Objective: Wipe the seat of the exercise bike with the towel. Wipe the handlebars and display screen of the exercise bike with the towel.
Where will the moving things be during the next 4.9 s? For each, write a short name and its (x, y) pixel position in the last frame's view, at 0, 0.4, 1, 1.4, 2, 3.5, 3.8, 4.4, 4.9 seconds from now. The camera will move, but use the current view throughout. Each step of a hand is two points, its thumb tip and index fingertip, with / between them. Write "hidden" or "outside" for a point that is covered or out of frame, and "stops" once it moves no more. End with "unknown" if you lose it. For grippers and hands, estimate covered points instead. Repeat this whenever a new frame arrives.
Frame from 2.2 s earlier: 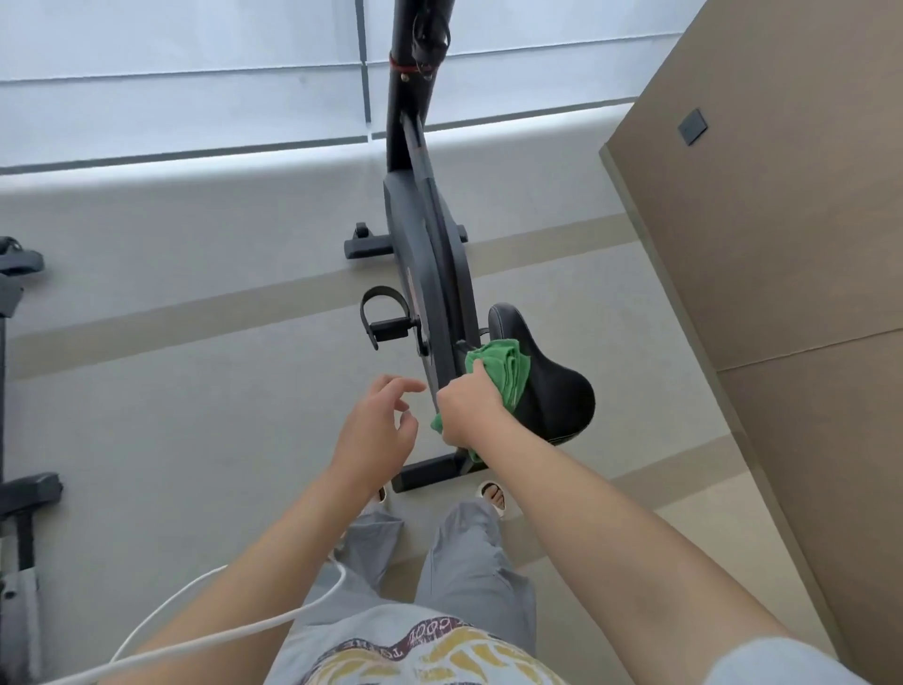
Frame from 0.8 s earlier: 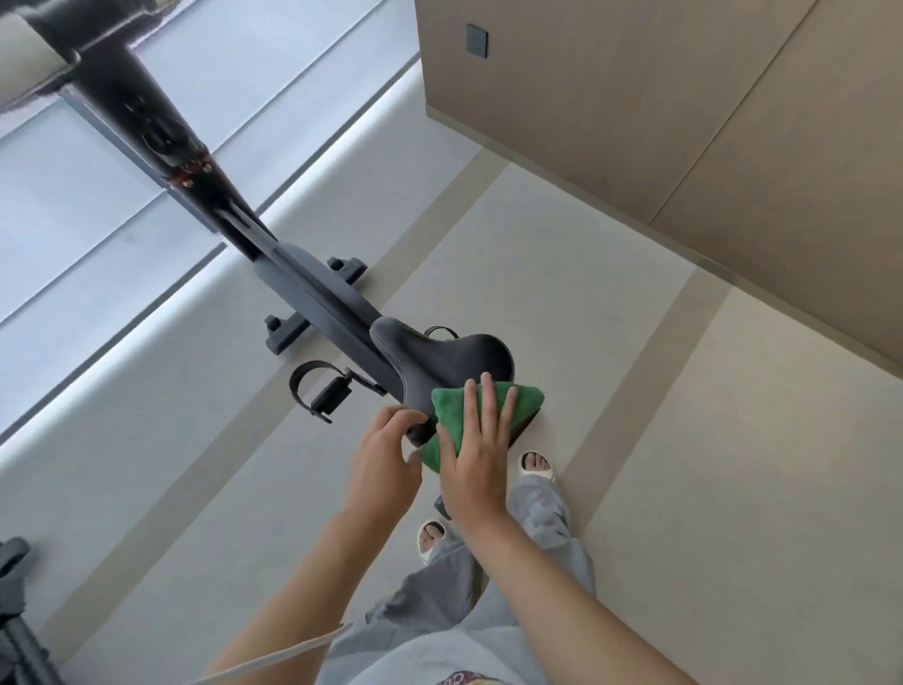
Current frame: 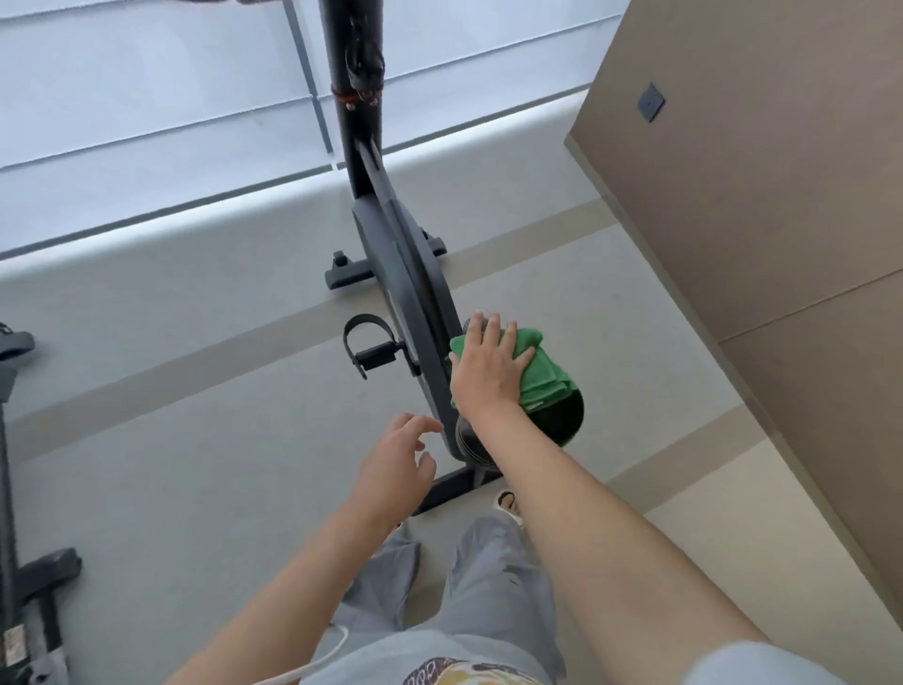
green towel: (522, 370) (477, 343) (544, 393) (493, 344) (527, 373) (382, 378) (309, 340) (250, 121) outside
left hand: (421, 451)/(443, 428) (429, 464)/(447, 442) (491, 445)/(473, 421) (473, 450)/(470, 424) (483, 446)/(475, 426) (355, 388)/(354, 372) (289, 319)/(299, 295) (145, 137)/(112, 66) outside
right hand: (455, 358)/(482, 321) (453, 325)/(457, 315) (497, 410)/(506, 358) (459, 337)/(466, 310) (494, 396)/(489, 350) (369, 393)/(377, 338) (286, 347)/(303, 255) (279, 175)/(242, 32) outside

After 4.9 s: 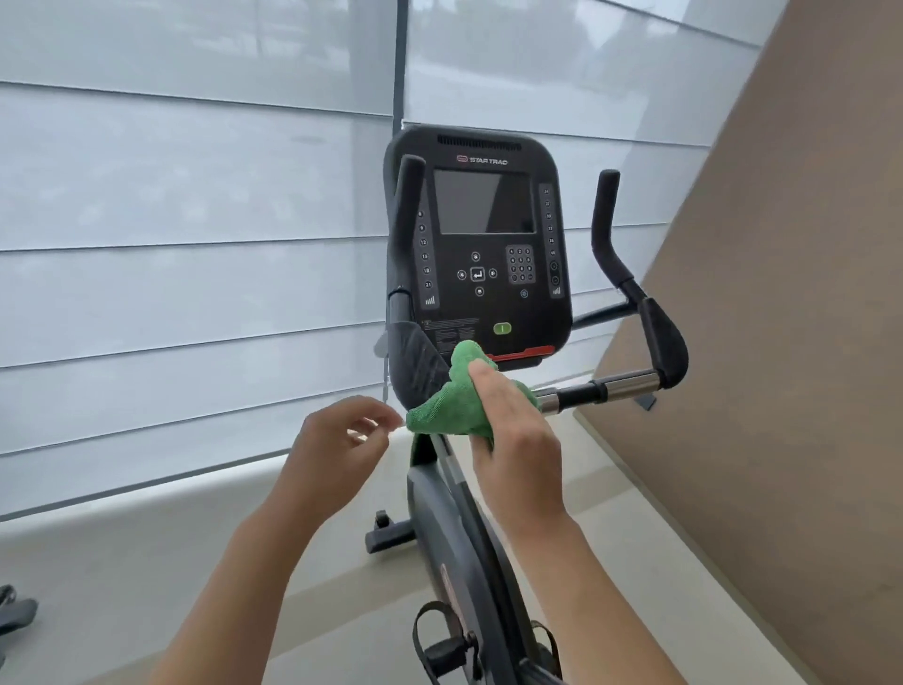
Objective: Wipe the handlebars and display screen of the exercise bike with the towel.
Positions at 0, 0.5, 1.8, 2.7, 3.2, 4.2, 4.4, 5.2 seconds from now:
green towel: (463, 398) (420, 387) (461, 400) (433, 373) (441, 399) (441, 394) (432, 389) (393, 348)
left hand: (380, 431)/(399, 432) (323, 418)/(334, 417) (384, 364)/(395, 360) (366, 342)/(374, 336) (399, 372)/(402, 359) (397, 373)/(399, 360) (398, 371)/(398, 361) (338, 346)/(348, 340)
right hand: (474, 419)/(482, 364) (371, 414)/(413, 358) (432, 445)/(432, 380) (395, 400)/(404, 357) (434, 418)/(436, 383) (399, 415)/(449, 350) (400, 413)/(439, 342) (344, 363)/(413, 301)

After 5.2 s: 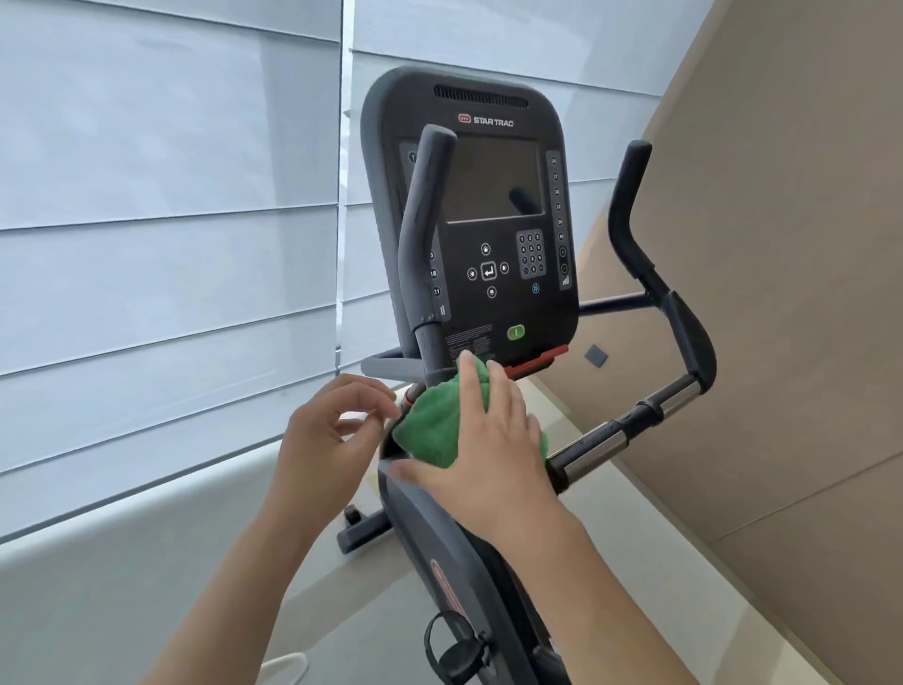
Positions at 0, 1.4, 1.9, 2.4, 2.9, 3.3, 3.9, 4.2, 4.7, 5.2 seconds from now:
green towel: (454, 419) (479, 411) (492, 342) (494, 134) (441, 156) (450, 157) (426, 155) (411, 148) (422, 173) (406, 298)
left hand: (369, 420)/(396, 422) (397, 439)/(430, 436) (399, 395)/(430, 395) (391, 278)/(417, 276) (372, 264)/(395, 257) (384, 281)/(402, 275) (349, 298)/(368, 288) (361, 295)/(377, 291) (330, 294)/(347, 288) (314, 303)/(330, 297)
right hand: (391, 451)/(467, 347) (427, 382)/(451, 384) (478, 340)/(494, 324) (474, 134)/(502, 97) (375, 147)/(411, 134) (403, 141)/(403, 126) (409, 143)/(415, 116) (398, 149)/(399, 126) (414, 228)/(399, 175) (393, 328)/(387, 301)

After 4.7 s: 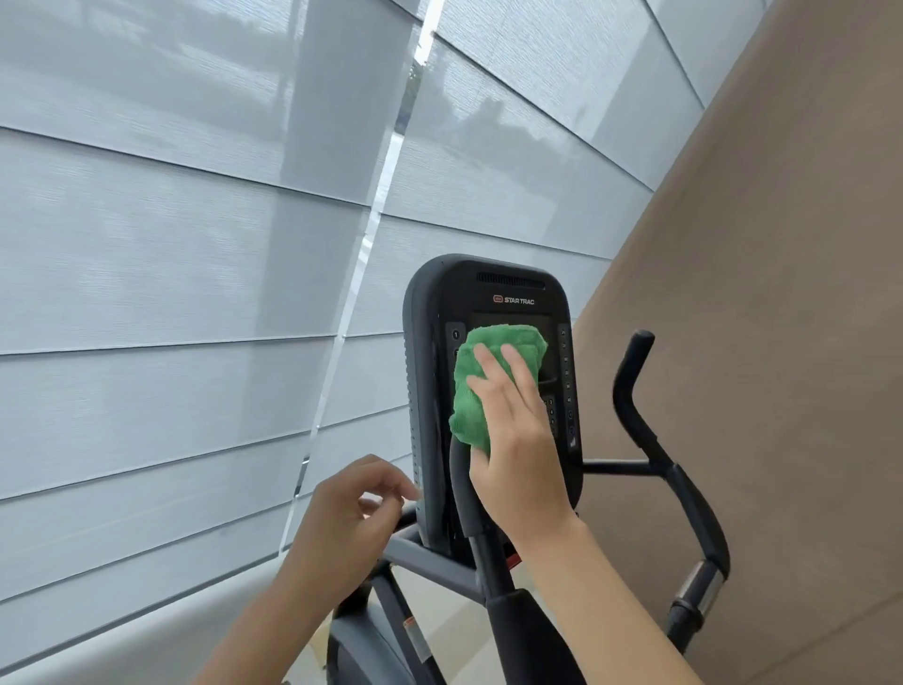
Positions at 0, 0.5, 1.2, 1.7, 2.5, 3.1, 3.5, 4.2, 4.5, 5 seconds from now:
green towel: (494, 379) (472, 509) (491, 535) (523, 552) (485, 517) (478, 522) (504, 525) (491, 388) (481, 498) (487, 408)
left hand: (384, 498)/(414, 500) (369, 511)/(396, 514) (408, 551)/(444, 552) (411, 557)/(451, 560) (431, 526)/(471, 524) (429, 527)/(467, 527) (452, 506)/(489, 506) (409, 485)/(445, 479) (429, 473)/(463, 469) (401, 495)/(437, 486)
right hand: (480, 429)/(471, 378) (459, 546)/(450, 510) (469, 569)/(469, 540) (507, 553)/(510, 510) (461, 549)/(478, 516) (457, 548)/(484, 519) (478, 534)/(490, 516) (471, 393)/(542, 355) (482, 483)/(491, 475) (477, 417)/(516, 370)

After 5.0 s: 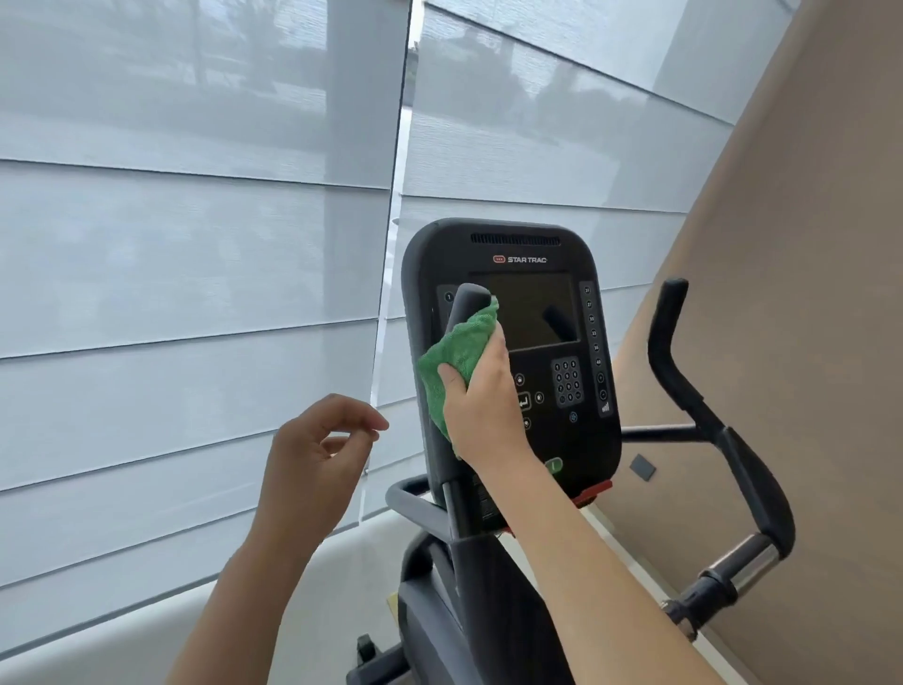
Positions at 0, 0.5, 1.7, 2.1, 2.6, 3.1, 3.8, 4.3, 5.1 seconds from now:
green towel: (456, 360) (521, 363) (446, 370) (443, 423) (554, 536) (596, 674) (644, 659) (658, 628) (739, 554)
left hand: (358, 437)/(383, 427) (460, 470)/(465, 459) (504, 629)/(520, 626) (526, 679)/outside outside outside (612, 627)/(600, 644) (613, 623)/(595, 650) (604, 615)/(594, 664)
right hand: (443, 368)/(488, 321) (509, 363)/(527, 323) (400, 440)/(415, 424) (402, 494)/(424, 482) (533, 562)/(539, 537) outside/(550, 629) (606, 662)/(618, 654) (644, 628)/(649, 624) (735, 536)/(741, 555)

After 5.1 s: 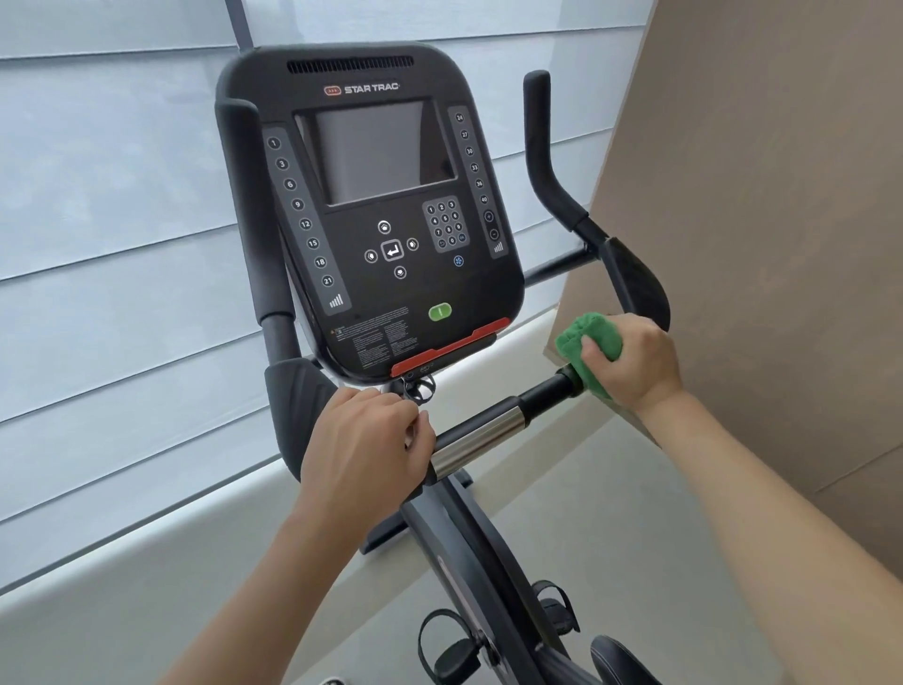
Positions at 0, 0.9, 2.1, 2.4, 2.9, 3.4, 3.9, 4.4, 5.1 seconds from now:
green towel: (594, 350) (502, 406) (474, 451) (472, 449) (470, 451) (483, 438) (506, 420) (541, 402) (543, 394)
left hand: (419, 410)/(400, 448) (411, 411)/(397, 446) (396, 395)/(384, 434) (394, 399)/(386, 435) (403, 402)/(389, 438) (379, 393)/(384, 432) (386, 401)/(386, 440) (487, 441)/(466, 421) (491, 444)/(456, 434)
right hand: (588, 333)/(599, 351) (490, 397)/(508, 407) (470, 487)/(426, 433) (487, 493)/(429, 421) (462, 477)/(453, 452) (444, 466)/(434, 438) (501, 429)/(499, 411) (545, 428)/(533, 405) (538, 407)/(533, 395)

